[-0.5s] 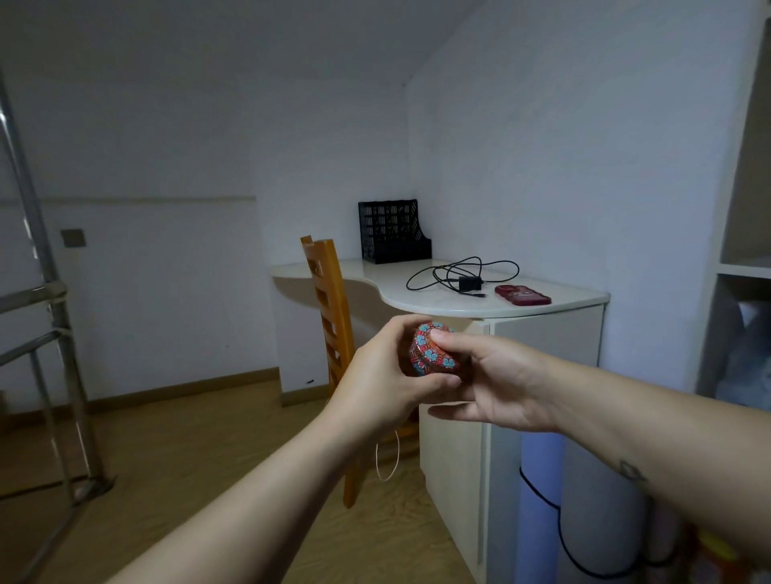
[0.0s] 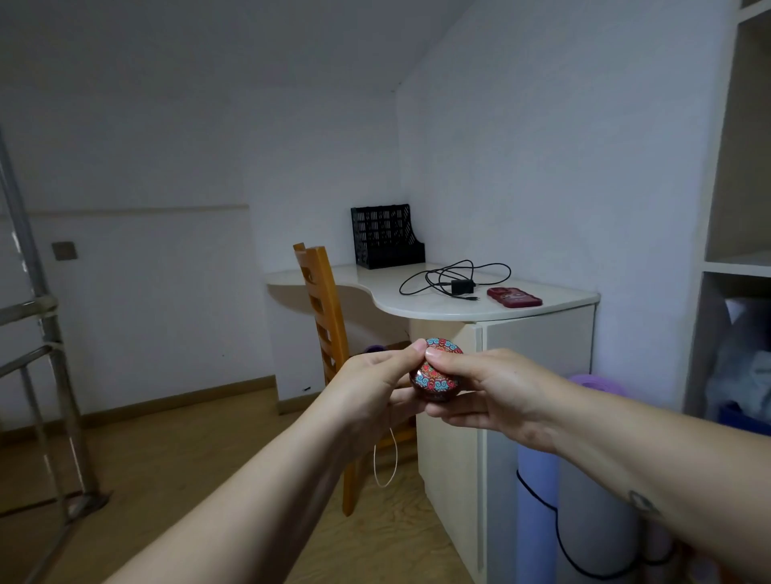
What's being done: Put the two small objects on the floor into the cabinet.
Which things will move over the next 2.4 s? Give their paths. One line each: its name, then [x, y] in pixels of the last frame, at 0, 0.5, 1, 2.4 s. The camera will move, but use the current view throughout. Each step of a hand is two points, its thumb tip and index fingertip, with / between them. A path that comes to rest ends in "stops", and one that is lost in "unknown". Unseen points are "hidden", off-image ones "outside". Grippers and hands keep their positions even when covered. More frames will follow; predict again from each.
small round red floral tin: [437, 367] [443, 320] [482, 268] [744, 253]
left hand: [427, 343]/[440, 363] [436, 297]/[444, 306] [484, 266]/[484, 254] [643, 226]/[657, 219]
right hand: [422, 354]/[417, 376] [442, 295]/[426, 320] [481, 257]/[472, 263] [729, 259]/[754, 247]

